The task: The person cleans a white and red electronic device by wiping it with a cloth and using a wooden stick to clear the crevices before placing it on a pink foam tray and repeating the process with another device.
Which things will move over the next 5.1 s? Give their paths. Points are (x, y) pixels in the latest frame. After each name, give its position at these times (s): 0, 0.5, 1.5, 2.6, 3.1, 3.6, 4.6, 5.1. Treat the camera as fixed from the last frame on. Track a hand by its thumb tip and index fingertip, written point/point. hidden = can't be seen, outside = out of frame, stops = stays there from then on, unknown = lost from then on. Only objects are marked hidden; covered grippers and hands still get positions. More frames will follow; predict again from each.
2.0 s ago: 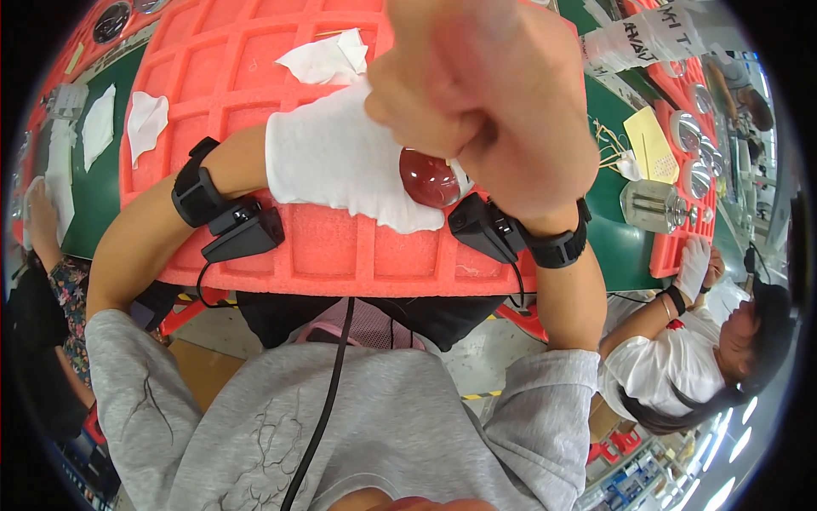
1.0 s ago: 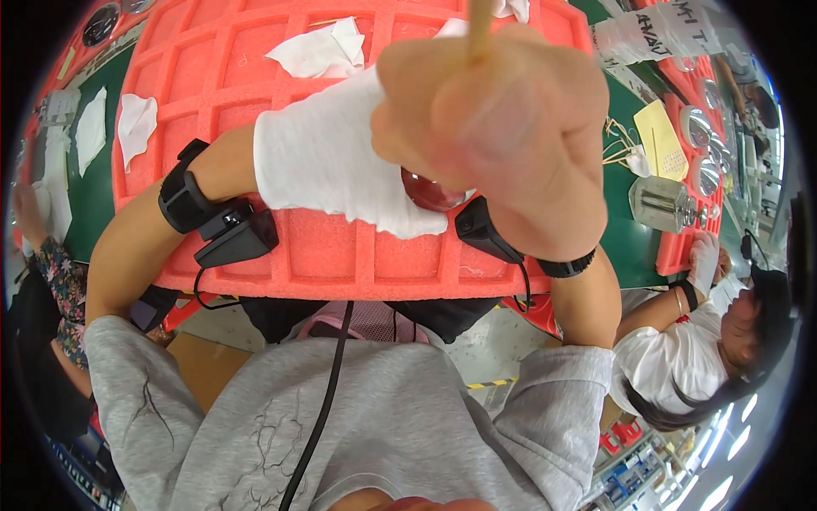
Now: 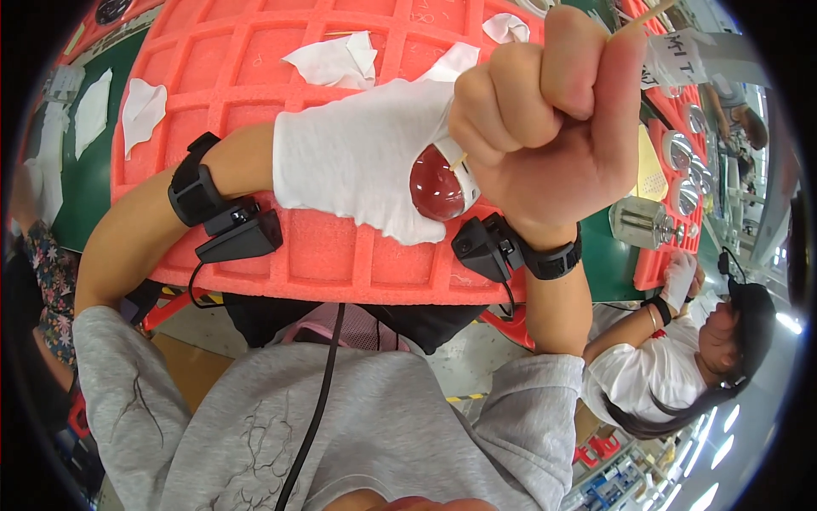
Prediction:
white and red dome-shaped device: (443, 180) (445, 185) (428, 165) (432, 160) (425, 168) (439, 153) (436, 154) (439, 171)
thin wooden stick: (634, 23) (587, 17) hidden (513, 124) (513, 125) (516, 124) (518, 65) (514, 121)
left hand: (437, 222)/(447, 172) (433, 226)/(460, 170) (412, 216)/(477, 143) (450, 135)/(460, 124) (404, 189)/(470, 151) (430, 174)/(465, 134) (427, 212)/(477, 135) (461, 133)/(476, 136)
right hand: (606, 21)/(572, 101) (612, 32)/(568, 121) unknown

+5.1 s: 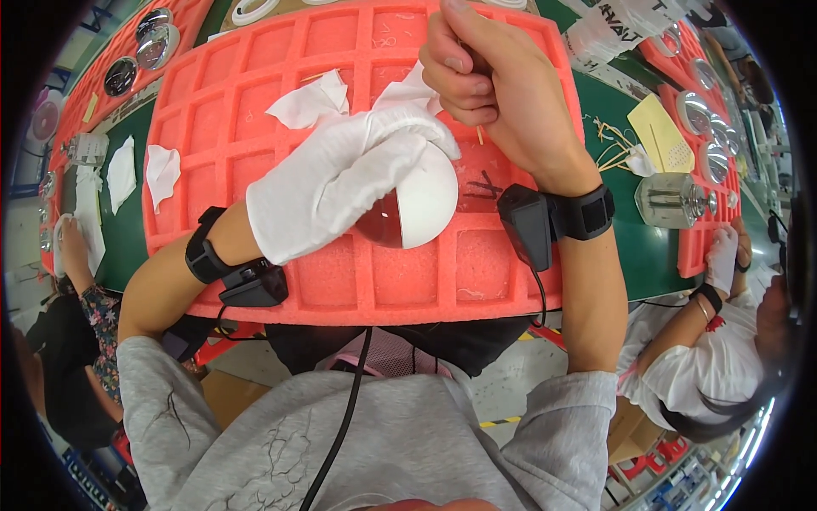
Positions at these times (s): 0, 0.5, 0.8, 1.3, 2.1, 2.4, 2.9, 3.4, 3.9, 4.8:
white and red dome-shaped device: (411, 199) (408, 191) (409, 191) (411, 175) (433, 198) (435, 203) (429, 207) (431, 205) (436, 195) (426, 186)
thin wooden stick: (477, 128) (459, 67) (460, 67) (457, 67) (461, 43) (486, 69) (362, 182) (388, 183) (458, 63) outside
left hand: (420, 157)/(446, 154) (410, 228)/(468, 164) (411, 237)/(456, 157) (426, 218)/(451, 153) (429, 219)/(432, 174) (441, 212)/(435, 165) (430, 220)/(427, 185) (431, 215)/(428, 184) (437, 234)/(445, 167) (429, 237)/(470, 210)
right hand: outside/(464, 64) (444, 2)/(457, 69) (449, 4)/(468, 72) (448, 1)/(460, 68) outside/(476, 48) outside/(511, 63) outside/(421, 76) outside/(457, 92) outside/(495, 73) outside

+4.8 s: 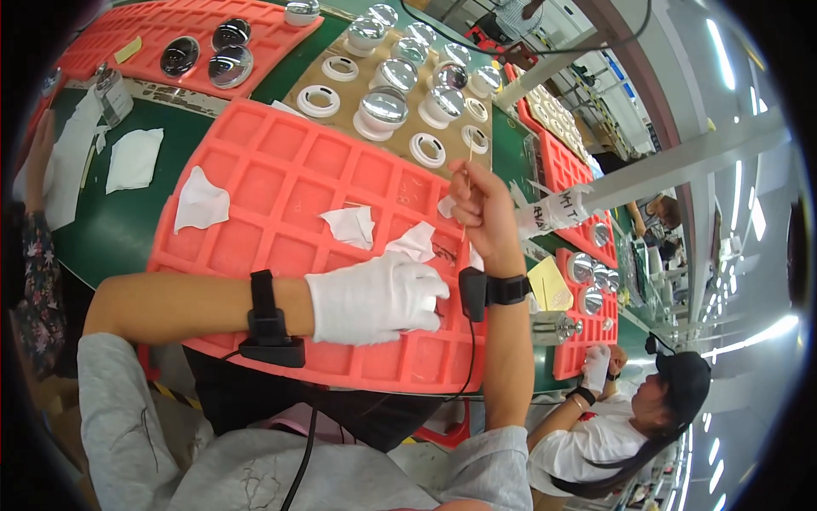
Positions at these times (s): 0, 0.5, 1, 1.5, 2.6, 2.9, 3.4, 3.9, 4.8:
white and red dome-shaped device: (414, 305) (414, 301) (403, 311) (403, 305) (404, 296) (424, 293) (536, 336) (534, 335) (233, 71)
thin wooden stick: (467, 192) (445, 208) (437, 215) (435, 215) (423, 211) (415, 179) (424, 190) (416, 179) (451, 208)
left hand: (407, 335)/(436, 323) (415, 320)/(441, 299) (395, 328)/(425, 299) (406, 331)/(429, 302) (386, 333)/(429, 288) (409, 329)/(449, 278) (529, 355)/(549, 322) (527, 353)/(548, 321) (252, 64)/(244, 48)
right hand: (468, 167)/(450, 169) (442, 188)/(427, 199) (431, 198)/(411, 208) (429, 199)/(407, 208) (423, 202)/(407, 205) (415, 189)/(398, 198) (418, 191)/(403, 198) (411, 189)/(402, 204) (448, 207)/(436, 213)

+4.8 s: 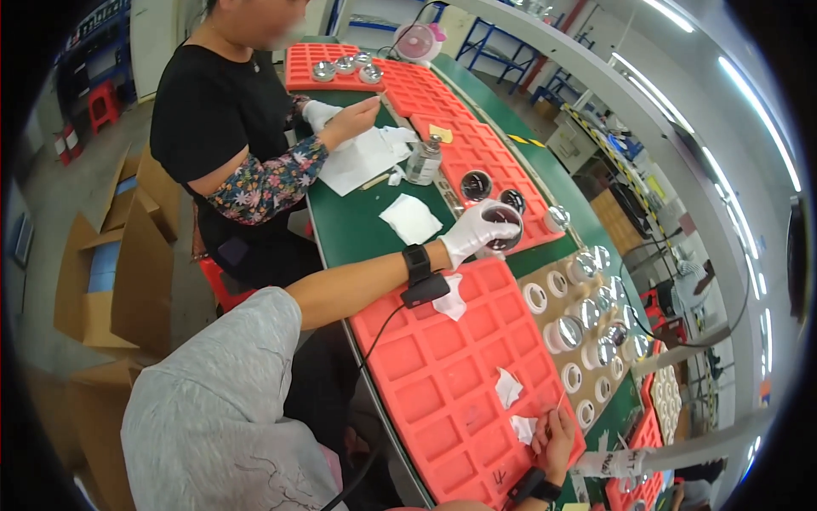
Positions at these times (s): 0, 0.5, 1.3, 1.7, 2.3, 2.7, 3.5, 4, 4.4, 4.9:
white and red dome-shaped device: (502, 227) (484, 215) (480, 215) (470, 214) (466, 209) (470, 209) (480, 225) (469, 212) (466, 209) (464, 208)
left hand: (516, 234)/(515, 217) (498, 211)/(491, 202) (493, 202)/(486, 200) (476, 191)/(470, 199) (456, 182)/(468, 195) (453, 183)/(472, 197) (486, 196)/(488, 205) (462, 184)/(477, 198) (455, 185)/(476, 196) (451, 188)/(471, 192)

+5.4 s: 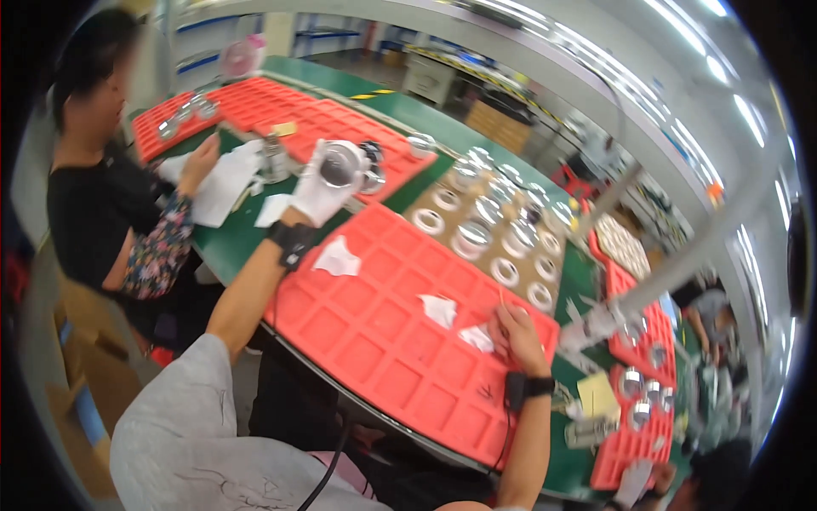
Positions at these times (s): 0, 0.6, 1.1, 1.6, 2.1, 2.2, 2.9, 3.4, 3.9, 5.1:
white and red dome-shaped device: (340, 165) (477, 366) (467, 372) (470, 378) (466, 381) (466, 382) (469, 390) (472, 392) (468, 388) (474, 385)
thin wooden stick: (502, 307) (504, 306) (562, 320) (541, 318) (533, 312) (534, 316) (543, 344) (475, 367) (549, 337) (532, 348)
left hand: (326, 141)/(357, 150) (475, 397)/(487, 370) (455, 396)/(485, 364) (462, 400)/(483, 368) (457, 402)/(476, 375) (457, 400)/(479, 372) (463, 399)/(480, 374) (463, 402)/(482, 378) (467, 398)/(472, 379) (466, 396)/(482, 368)
right hand: (504, 309)/(493, 318) (504, 309)/(489, 313) (585, 298)/(568, 318) (557, 313)/(522, 340) (544, 315)/(511, 342) unknown

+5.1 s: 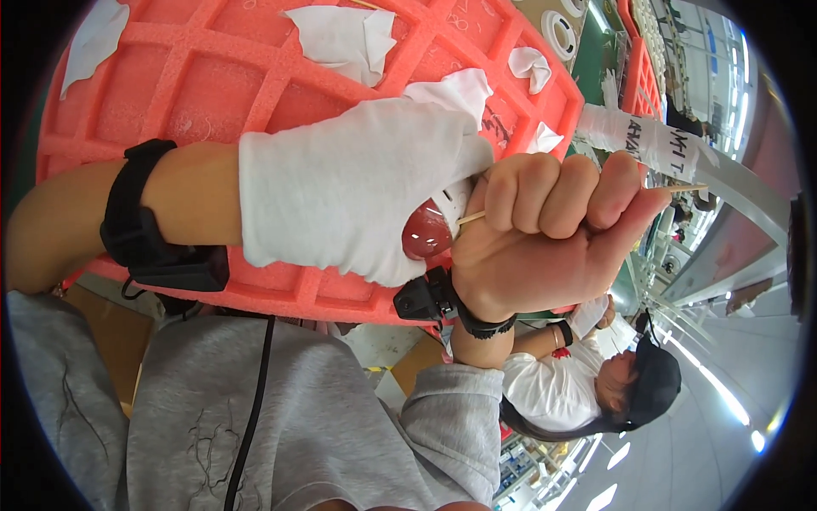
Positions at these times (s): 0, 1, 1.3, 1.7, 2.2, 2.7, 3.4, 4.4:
thin wooden stick: (582, 204) (701, 146) (658, 119) (608, 156) (666, 164) (673, 167) (666, 144) hidden
left hand: (416, 247)/(451, 187) (424, 250)/(423, 221) (426, 249)/(427, 226) (415, 250)/(450, 192) (428, 250)/(427, 212) (413, 248)/(429, 194) (425, 252)/(430, 210) (411, 250)/(415, 218)
right hand: (666, 201)/(592, 225) (660, 164)/(542, 209) (666, 167)/(545, 204) (673, 173)/(552, 203) (650, 177)/(550, 206) (675, 237)/(528, 216) (664, 154)/(567, 183) (577, 117)/(485, 183)

